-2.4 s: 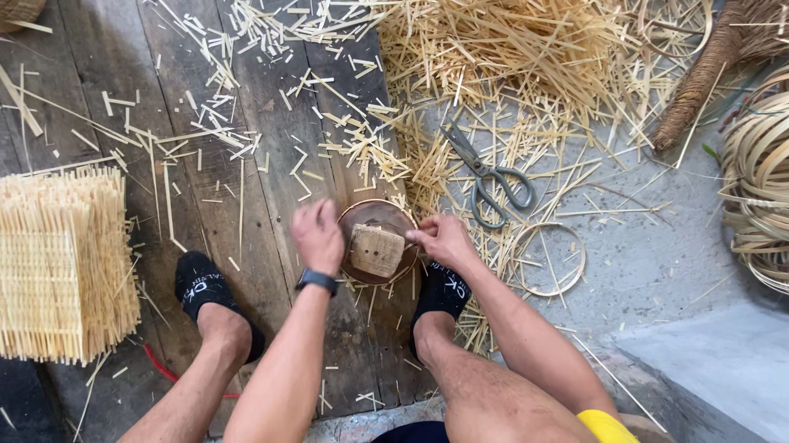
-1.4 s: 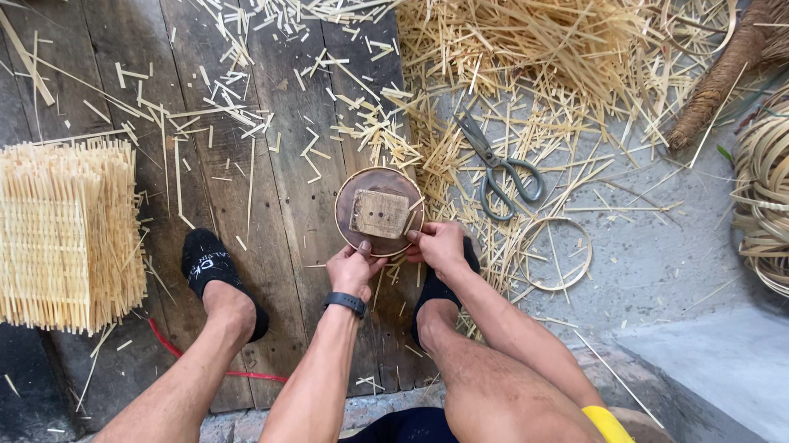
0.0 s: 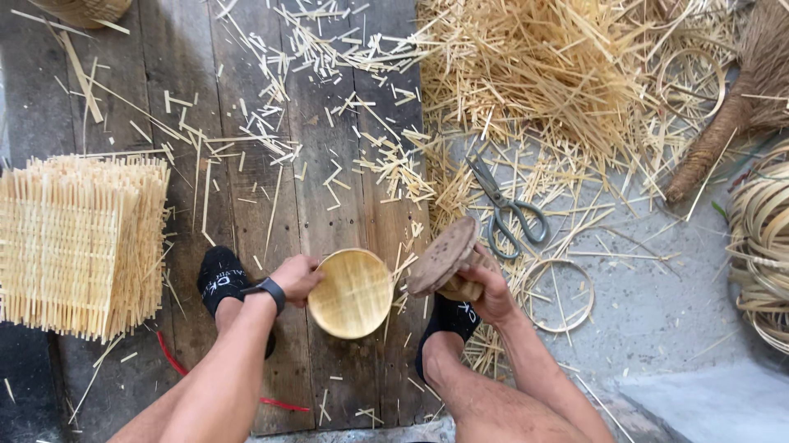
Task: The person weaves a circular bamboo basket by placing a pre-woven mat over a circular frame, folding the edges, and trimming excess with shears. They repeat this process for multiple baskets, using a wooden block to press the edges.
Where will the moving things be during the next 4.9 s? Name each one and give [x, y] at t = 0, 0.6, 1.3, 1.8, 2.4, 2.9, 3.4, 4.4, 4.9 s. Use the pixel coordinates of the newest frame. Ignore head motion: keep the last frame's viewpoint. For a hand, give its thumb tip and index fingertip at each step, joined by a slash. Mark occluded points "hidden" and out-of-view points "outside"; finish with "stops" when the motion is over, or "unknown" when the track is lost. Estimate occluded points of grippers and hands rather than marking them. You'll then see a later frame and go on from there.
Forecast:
round wooden block with handle: [444, 261] [394, 263] [365, 253] [364, 254] hidden hidden hidden hidden hidden
woven bamboo mat: [68, 250] [68, 250] [68, 235] [93, 233] [356, 253] [364, 244] [383, 249] stops
thin bamboo ring: [558, 295] [558, 295] [558, 295] [558, 295] [558, 295] [558, 295] [563, 286] [469, 388] [398, 354]
left hand: [320, 266]/[320, 269] [367, 247]/[376, 251] [95, 256]/[101, 271] [148, 264]/[114, 243] [354, 314]/[368, 286] [322, 251]/[317, 239] [273, 229]/[242, 213] [424, 278]/[447, 318] [339, 233]/[368, 274]
right hand: [463, 269]/[454, 237] [436, 257]/[409, 249] [408, 270]/[403, 279] [407, 271]/[402, 279] [409, 246]/[406, 237] [411, 245]/[417, 229] [574, 279]/[581, 282] [449, 321]/[450, 308] [342, 307]/[353, 300]

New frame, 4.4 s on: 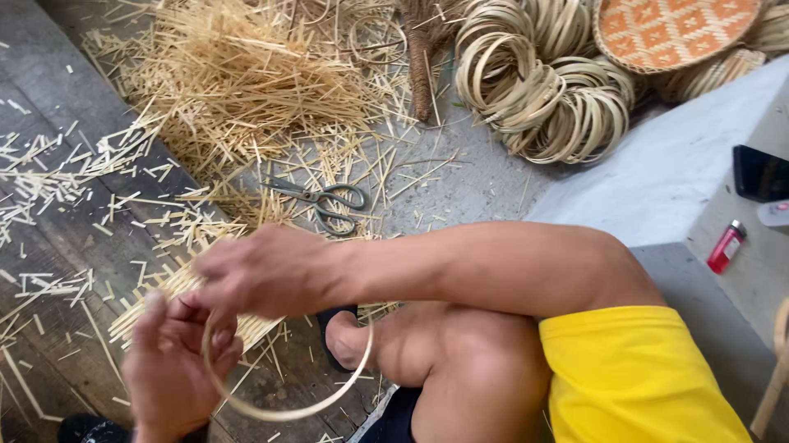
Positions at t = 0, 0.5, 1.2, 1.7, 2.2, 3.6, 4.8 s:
thin bamboo ring: [287, 345] [242, 373] [203, 337] [197, 336] [174, 327] [216, 310] hidden
left hand: [165, 293]/[214, 308] [95, 318]/[145, 329] [132, 319]/[136, 344] [138, 319]/[146, 337] [91, 330]/[129, 336] [179, 332]/[170, 332] [166, 293]/[159, 288]
right hand: [215, 309]/[215, 300] [139, 371]/[152, 359] [216, 259]/[253, 278] [220, 257]/[238, 285] [222, 256]/[220, 283] [243, 270]/[242, 262] [235, 348]/[178, 290]

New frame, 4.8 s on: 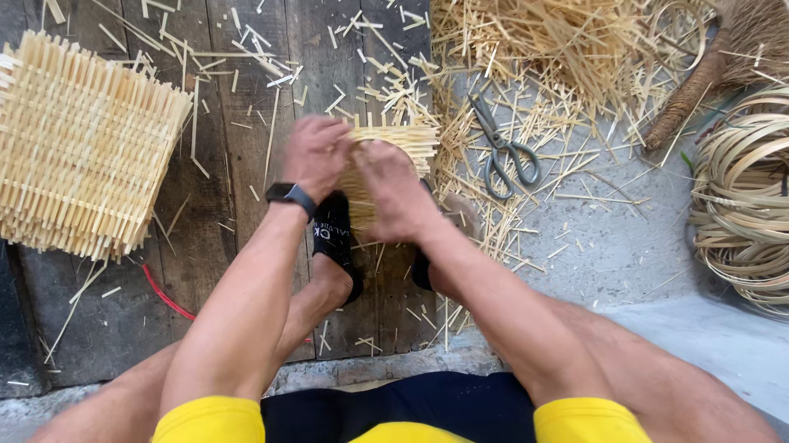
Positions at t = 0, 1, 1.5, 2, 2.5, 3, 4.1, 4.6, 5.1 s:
round wooden block with handle: hidden hidden hidden hidden [385, 160] [394, 185] [416, 188] [410, 188] [410, 183]
woven bamboo mat: [374, 178] [378, 181] [375, 192] [372, 205] [398, 177] [376, 186] [395, 191] [392, 189] [390, 187]
thin bamboo ring: hidden [380, 179] [376, 188] [374, 201] hidden hidden hidden hidden hidden
grey metal shears: [501, 146] [501, 146] [501, 146] [501, 146] [501, 146] [487, 164] [452, 178] [459, 183] [463, 178]
left hand: [346, 143]/[342, 133] [369, 134]/[370, 134] [368, 137]/[361, 148] [358, 141]/[353, 164] [392, 201]/[383, 192] [414, 215]/[390, 161] [415, 218]/[407, 154] [409, 220]/[406, 149] [402, 218]/[402, 159]
right hand: [362, 234]/[363, 151] [380, 161]/[387, 134] [381, 133]/[384, 153] [367, 136]/[377, 171] [551, 175]/[568, 171] [489, 203]/[510, 182] [472, 188]/[486, 181] [477, 188]/[483, 187] [474, 183]/[486, 179]

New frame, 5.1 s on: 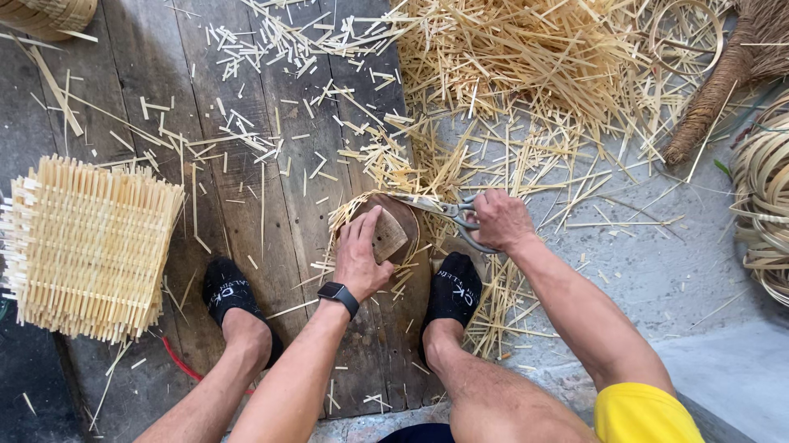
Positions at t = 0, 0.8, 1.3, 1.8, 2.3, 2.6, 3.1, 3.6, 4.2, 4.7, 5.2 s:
round wooden block with handle: [387, 230] [380, 236] [371, 233] [382, 240] [375, 240] [393, 241] [386, 244] [386, 248] [375, 242] [382, 236] [378, 227]
woven bamboo mat: [375, 231] [372, 234] [370, 234] [378, 240] [375, 240] [396, 229] [386, 243] [386, 249] [375, 243] [366, 231] [363, 225]
grey metal shears: [452, 212] [451, 214] [445, 212] [432, 214] [494, 190] stops
left hand: [384, 265]/[375, 208] [384, 271]/[388, 223] [392, 255]/[348, 204] [380, 265]/[388, 207] [365, 217]/[342, 193] [383, 218]/[382, 204] [361, 213]/[351, 199] [353, 249]/[348, 249] [373, 268]/[374, 259] [365, 261]/[361, 244] [350, 221]/[351, 209]
right hand: [468, 214]/[482, 208] [472, 220]/[481, 209] [458, 219]/[478, 205] [452, 221]/[469, 200] [491, 213]/[522, 201] [425, 236]/[423, 214] [413, 236]/[424, 220] [422, 244]/[426, 242] [413, 248]/[418, 251] [417, 251]/[422, 230] [369, 252]/[401, 225]

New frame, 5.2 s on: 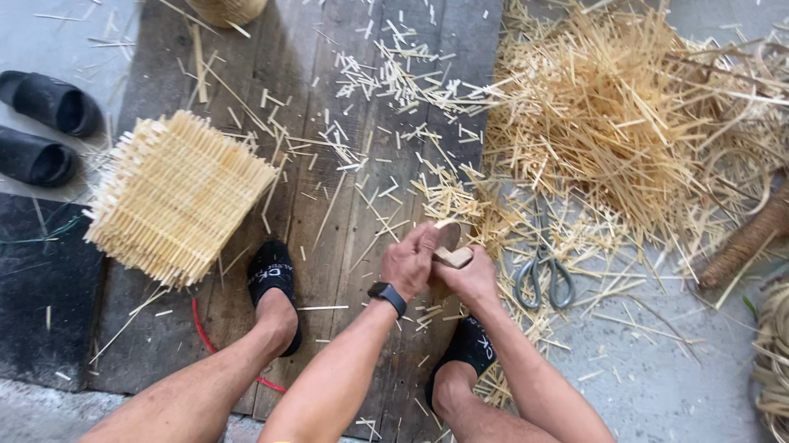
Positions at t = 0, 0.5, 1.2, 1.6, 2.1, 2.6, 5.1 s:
round wooden block with handle: [446, 246] [437, 243] [421, 263] [421, 260] [499, 248] [492, 276] [404, 230]
woven bamboo mat: [434, 240] [431, 236] [417, 258] [418, 251] [393, 263] [402, 263] hidden
left hand: [433, 230]/[430, 223] [422, 216]/[420, 214] [415, 222]/[417, 224] [406, 220]/[401, 240] [372, 239]/[367, 232] [378, 286]/[372, 286] unknown
right hand: [431, 266]/[460, 253] [424, 257]/[458, 246] [413, 274]/[445, 254] [405, 280]/[440, 253] [498, 257]/[522, 249] [493, 281]/[513, 275] [651, 401]/[649, 400]

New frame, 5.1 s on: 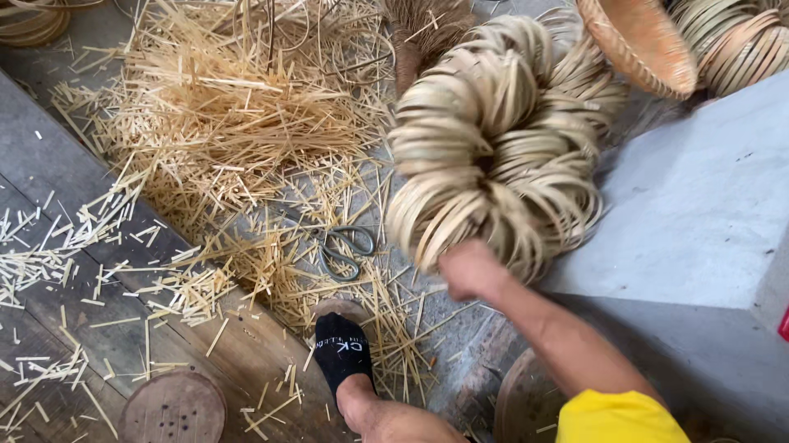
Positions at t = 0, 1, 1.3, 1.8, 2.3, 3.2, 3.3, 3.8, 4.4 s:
grey metal shears: [327, 239] [326, 260] [400, 334] [494, 344] [468, 296] [453, 302] [450, 299] [447, 300] [446, 287]
bundle of bamboo rings: [499, 148] [485, 165] stops
right hand: [468, 281]/[469, 279] [337, 293]/[344, 278] [400, 380]/[410, 367] [478, 373]/[484, 380] [455, 308]/[445, 321] [444, 310]/[431, 327] [440, 308]/[428, 325] [437, 307]/[423, 324] [429, 293]/[427, 312]

